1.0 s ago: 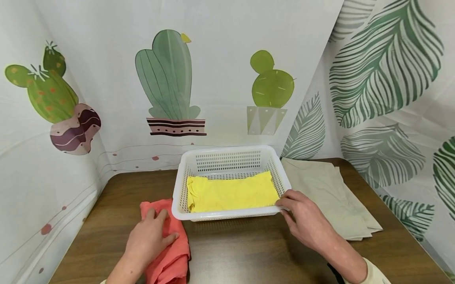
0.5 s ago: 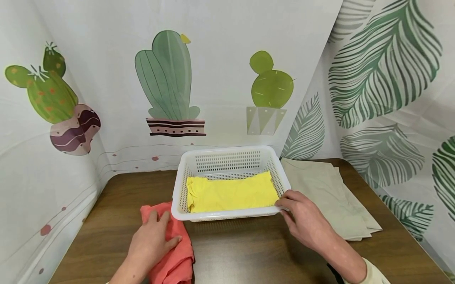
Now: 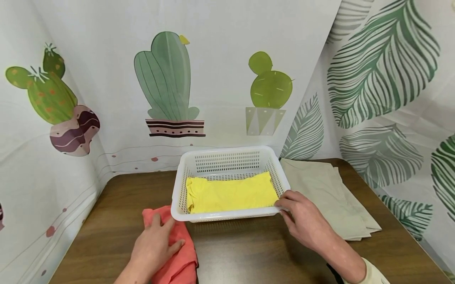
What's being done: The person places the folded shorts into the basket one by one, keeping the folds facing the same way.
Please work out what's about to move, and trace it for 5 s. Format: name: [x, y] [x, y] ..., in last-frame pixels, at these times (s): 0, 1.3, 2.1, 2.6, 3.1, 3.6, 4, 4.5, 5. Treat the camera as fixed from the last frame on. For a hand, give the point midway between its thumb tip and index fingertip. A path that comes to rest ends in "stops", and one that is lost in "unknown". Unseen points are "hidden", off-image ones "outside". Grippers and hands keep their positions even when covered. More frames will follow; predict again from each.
folded coral-red shorts: [175, 249] [185, 252] [194, 255] [198, 257] [204, 259] [213, 261] [218, 262] [226, 260] [233, 259]
left hand: [182, 230] [177, 243] [183, 248] [188, 252] [193, 257] [200, 259] [204, 261] [211, 261] [218, 260]

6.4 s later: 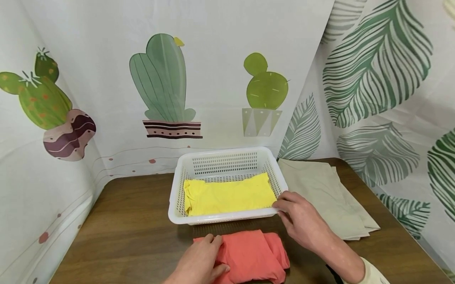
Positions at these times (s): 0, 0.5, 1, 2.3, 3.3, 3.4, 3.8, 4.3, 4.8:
left hand: [227, 257] [227, 258] [226, 258] [214, 253] [200, 252] [199, 252] [195, 253] [193, 251] [193, 248]
right hand: [277, 212] [278, 211] [278, 212] [281, 215] [292, 225] [293, 227] [292, 232] [287, 229] [283, 233]

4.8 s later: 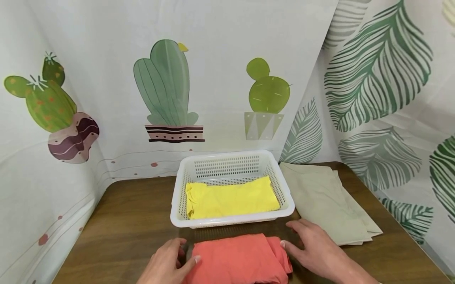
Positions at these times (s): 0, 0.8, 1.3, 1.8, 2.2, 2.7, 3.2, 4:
left hand: [195, 251] [199, 261] [202, 261] [203, 261] [204, 259] [205, 258] stops
right hand: [285, 236] [281, 242] [280, 251] [276, 252] [276, 253] [275, 252] [273, 255] [273, 256]

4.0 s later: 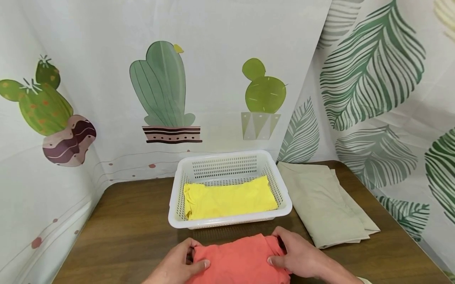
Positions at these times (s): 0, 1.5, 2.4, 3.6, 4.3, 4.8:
folded coral-red shorts: [240, 262] [241, 262] [243, 262] [245, 260] [246, 257] [245, 252]
left hand: [206, 258] [207, 263] [207, 262] [207, 259] [209, 254] [208, 247]
right hand: [271, 255] [271, 252] [274, 252] [278, 250] [279, 244] [280, 239]

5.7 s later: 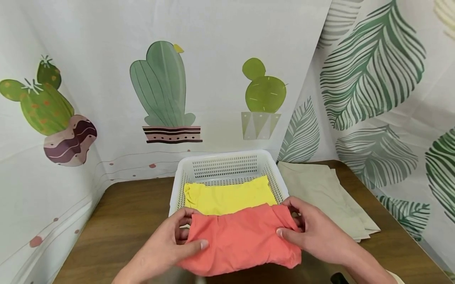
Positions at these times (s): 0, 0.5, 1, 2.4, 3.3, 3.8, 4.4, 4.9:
folded coral-red shorts: [242, 239] [241, 231] [241, 221] [238, 199] [236, 187] [236, 182] [234, 176] [234, 172]
left hand: [207, 233] [207, 223] [207, 214] [204, 190] [205, 180] [205, 175] [205, 171] [203, 168]
right hand: [278, 226] [277, 216] [276, 205] [274, 185] [271, 175] [268, 170] [265, 164] [263, 162]

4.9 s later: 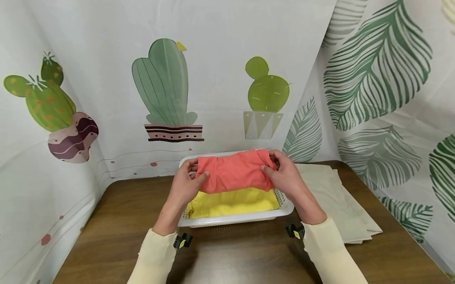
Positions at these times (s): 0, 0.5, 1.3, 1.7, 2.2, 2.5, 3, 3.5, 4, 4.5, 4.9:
folded coral-red shorts: [235, 171] [234, 170] [233, 170] [232, 171] [231, 175] [231, 176] [231, 178] stops
left hand: [205, 167] [205, 165] [206, 165] [206, 168] [205, 170] [206, 172] [208, 174] [210, 176] [212, 180] stops
right hand: [265, 161] [262, 160] [261, 160] [260, 162] [259, 165] [259, 166] [259, 166] [259, 168] [259, 170] [258, 174] [257, 171]

